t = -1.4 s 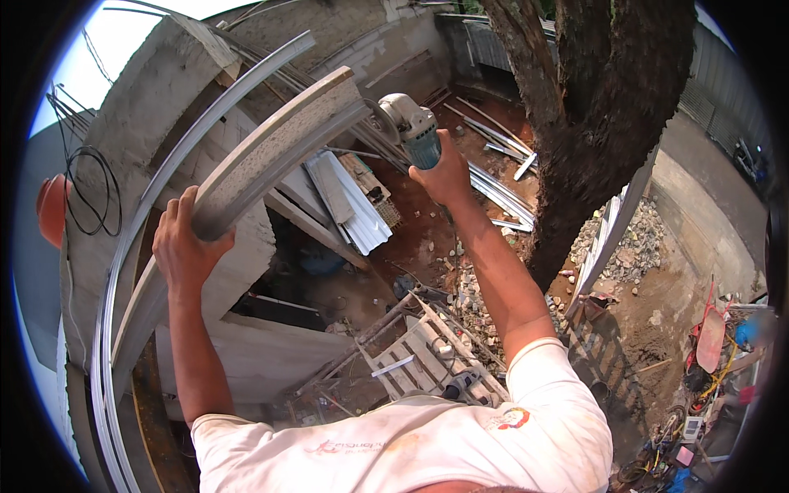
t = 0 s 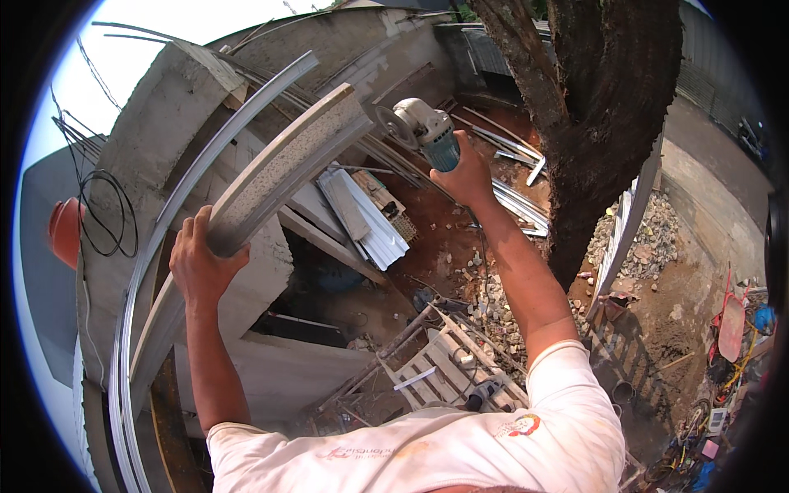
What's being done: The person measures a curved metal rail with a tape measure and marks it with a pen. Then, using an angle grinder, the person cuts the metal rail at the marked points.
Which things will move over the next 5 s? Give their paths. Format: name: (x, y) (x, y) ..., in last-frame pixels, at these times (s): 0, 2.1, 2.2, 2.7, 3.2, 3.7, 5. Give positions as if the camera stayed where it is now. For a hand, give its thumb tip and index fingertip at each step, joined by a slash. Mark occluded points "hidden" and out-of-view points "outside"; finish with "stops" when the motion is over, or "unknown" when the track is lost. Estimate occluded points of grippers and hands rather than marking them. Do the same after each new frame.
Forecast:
teal angle grinder: (433, 137) (652, 374) (642, 374) (574, 371) (558, 370) (590, 438) (664, 480)
right hand: (433, 170)/(450, 138) (628, 370)/(652, 363) (621, 372)/(642, 367) (553, 370)/(571, 367) (542, 367)/(549, 367) (586, 434)/(588, 430) (655, 485)/(665, 470)

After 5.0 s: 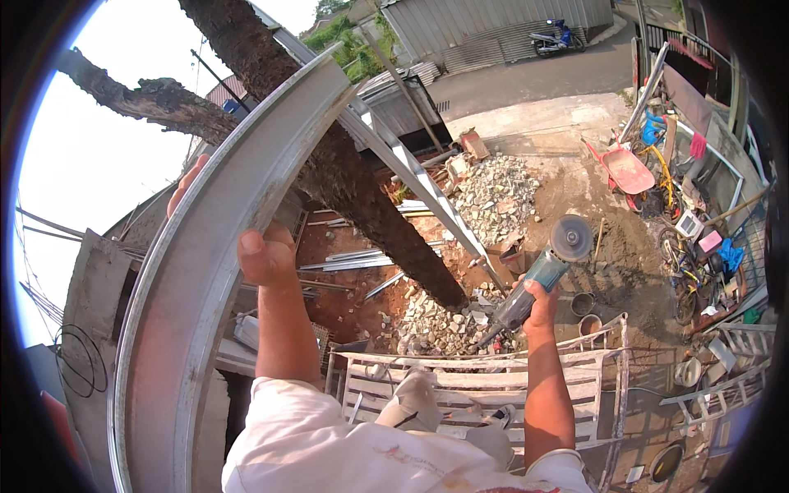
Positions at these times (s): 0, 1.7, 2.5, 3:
teal angle grinder: (542, 274) (483, 231) (457, 177) (443, 157)
left hand: (243, 229)/(182, 176) (178, 258)/(182, 216) (513, 244)/(474, 220) (517, 201)/(471, 189)
right hand: (530, 284)/(536, 269) (470, 255)/(479, 227) (457, 209)/(454, 171) (443, 188)/(435, 154)

